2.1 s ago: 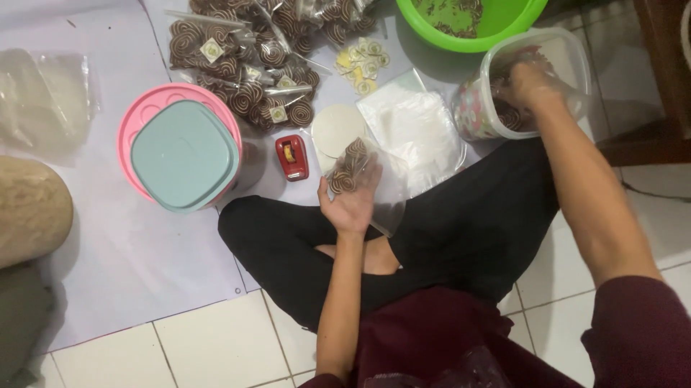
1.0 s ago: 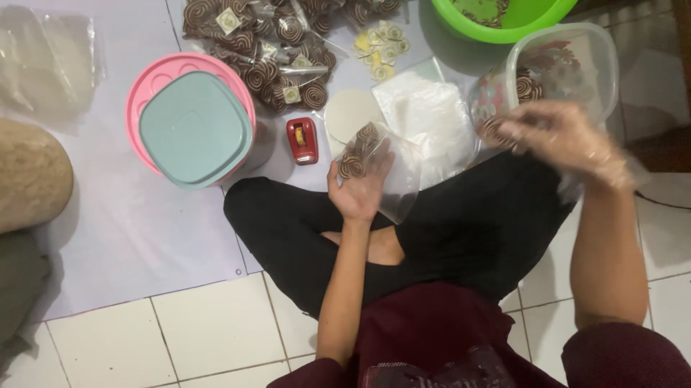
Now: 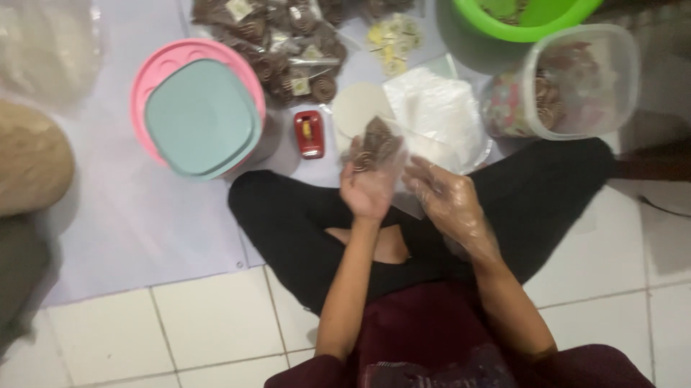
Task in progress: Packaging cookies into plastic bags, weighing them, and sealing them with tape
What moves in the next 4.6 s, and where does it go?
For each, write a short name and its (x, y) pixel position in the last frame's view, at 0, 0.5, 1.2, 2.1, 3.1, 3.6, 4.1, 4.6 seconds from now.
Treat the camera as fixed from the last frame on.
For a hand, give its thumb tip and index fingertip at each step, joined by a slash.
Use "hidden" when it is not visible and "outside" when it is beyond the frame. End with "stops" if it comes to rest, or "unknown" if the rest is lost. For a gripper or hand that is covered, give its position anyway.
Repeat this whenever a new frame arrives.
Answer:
clear plastic bag of spiral cookies: (380, 154) (377, 155) (377, 157) (376, 154) (378, 154) (374, 157) (373, 154) (364, 153)
left hand: (348, 165)/(353, 138) (342, 164)/(350, 138) (343, 165)/(351, 139) (342, 164)/(346, 139) (360, 168)/(356, 134) (356, 165)/(341, 133) (360, 153)/(370, 137) (362, 164)/(361, 136)
right hand: (409, 183)/(409, 157) (535, 115)/(536, 108) (536, 121)/(541, 118) (445, 177)/(447, 184) (375, 178)/(377, 170) (387, 185)/(382, 158) (387, 177)/(392, 175) (409, 194)/(402, 179)

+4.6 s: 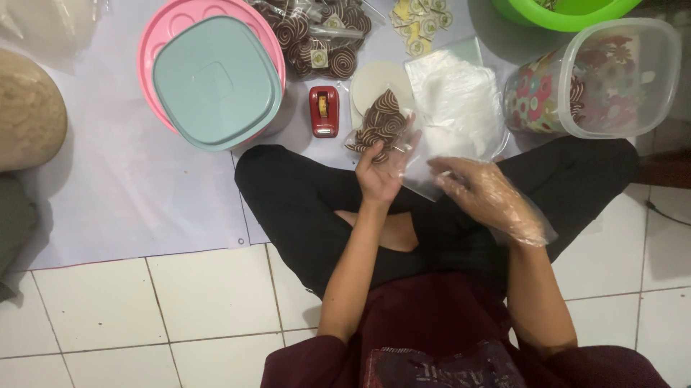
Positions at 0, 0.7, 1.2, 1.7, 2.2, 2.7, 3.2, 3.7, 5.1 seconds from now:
clear plastic bag of spiral cookies: (387, 133) (387, 132) (384, 129) (391, 133) (388, 130) (386, 131) (399, 144) (400, 132) (385, 78)
brown spiral cookies: hidden hidden (590, 84) (402, 138) hidden hidden hidden hidden hidden
left hand: (384, 144)/(385, 115) (373, 142)/(389, 114) (370, 141)/(384, 113) (375, 139)/(380, 114) (382, 141)/(375, 111) (342, 143)/(369, 110) (394, 142)/(397, 118) (407, 140)/(382, 117) (322, 148)/(304, 141)
right hand: (434, 179)/(427, 164) (560, 99)/(580, 87) (604, 89)/(600, 87) (425, 162)/(425, 143) (421, 182)/(457, 148) (464, 164)/(475, 140) (436, 175)/(478, 124) (427, 135)/(429, 128) (453, 65)/(470, 63)

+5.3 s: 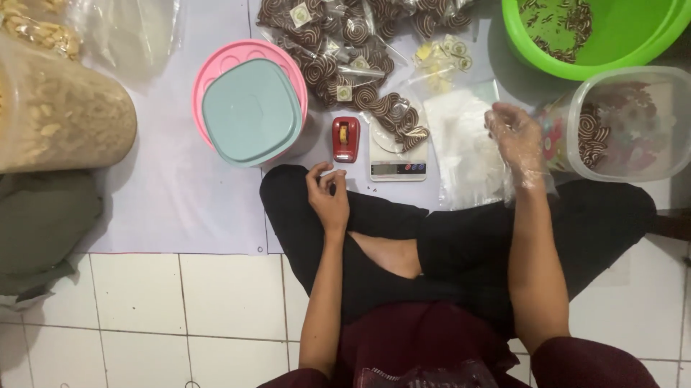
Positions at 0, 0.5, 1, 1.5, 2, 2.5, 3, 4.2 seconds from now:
clear plastic bag of spiral cookies: (403, 115) (403, 115) (397, 128) (387, 185) (394, 181) stops
left hand: (340, 173)/(325, 166) (340, 174)/(325, 167) (367, 160)/(391, 158) (370, 161)/(396, 161) stops
right hand: (488, 114)/(499, 105) (461, 121)/(468, 116) (415, 149)/(414, 147) (584, 137)/(590, 119) (564, 161)/(566, 156) (567, 167)/(570, 162) (563, 161)/(549, 138) (583, 153)/(583, 146)

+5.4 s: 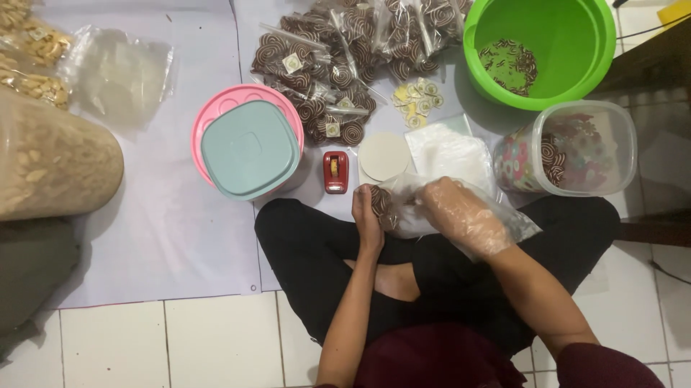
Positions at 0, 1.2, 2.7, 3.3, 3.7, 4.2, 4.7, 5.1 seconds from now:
clear plastic bag of spiral cookies: (393, 208) (383, 197) (419, 151) (392, 142) stops
left hand: (366, 186)/(375, 187) (347, 185)/(363, 180) (329, 177)/(325, 174) (327, 178)/(324, 175) (326, 179)/(322, 177) (339, 182)/(328, 175) stops
right hand: (419, 211)/(421, 203) (415, 202)/(441, 161) (432, 150)/(434, 141) (415, 139)/(438, 128) (456, 148)/(480, 139) (462, 148)/(465, 140) stops

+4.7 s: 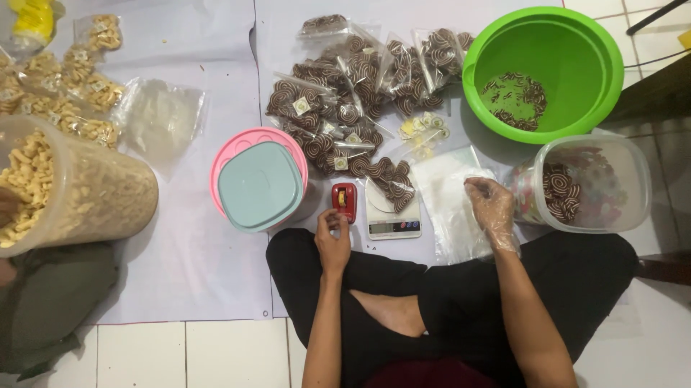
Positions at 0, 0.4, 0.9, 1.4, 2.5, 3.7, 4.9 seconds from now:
clear plastic bag of spiral cookies: (396, 178) (396, 178) (396, 178) (400, 170) (380, 219) (383, 224) (390, 231)
brown spiral cookies: hidden hidden hidden hidden hidden (469, 200) (407, 228)
left hand: (344, 217)/(336, 211) (344, 218)/(336, 211) (346, 218)/(337, 211) (357, 215)/(365, 210) (352, 214)/(367, 209) (354, 217)/(371, 211) (358, 217)/(381, 208)
right hand: (468, 186)/(470, 180) (469, 184)/(469, 177) (432, 184)/(438, 189) (419, 189)/(414, 185) (538, 199)/(537, 204) (482, 204)/(471, 189) (414, 234)/(412, 225)

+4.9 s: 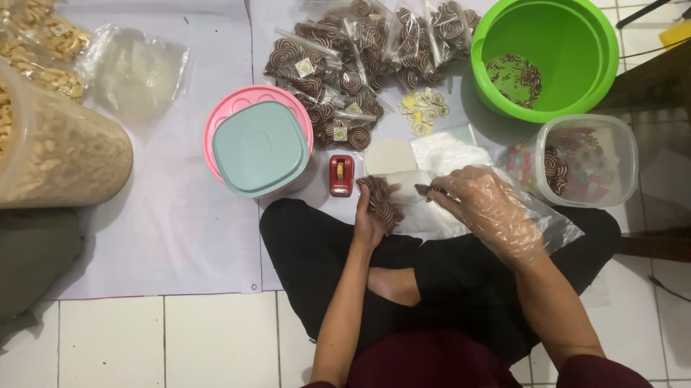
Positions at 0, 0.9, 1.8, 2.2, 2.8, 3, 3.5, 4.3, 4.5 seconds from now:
clear plastic bag of spiral cookies: (393, 200) (386, 194) (380, 188) (380, 187) (382, 189) (380, 190) (380, 191) (389, 195) (389, 196)
brown spiral cookies: hidden hidden hidden hidden (586, 159) (600, 154) (582, 152) (409, 187) (405, 192)
left hand: (364, 185)/(386, 177) (377, 192)/(375, 175) (361, 188)/(366, 173) (361, 188)/(366, 174) (362, 188)/(366, 173) (362, 188)/(368, 174) (363, 191)/(367, 175) (371, 190)/(379, 176) (371, 189)/(379, 176)
right hand: (431, 197)/(428, 188) (425, 208)/(424, 199) (539, 187)/(540, 190) (544, 186)/(545, 194) (580, 166)/(577, 163) (591, 155)/(592, 150) (589, 151)/(595, 137) (416, 183)/(409, 165) (420, 182)/(405, 163)

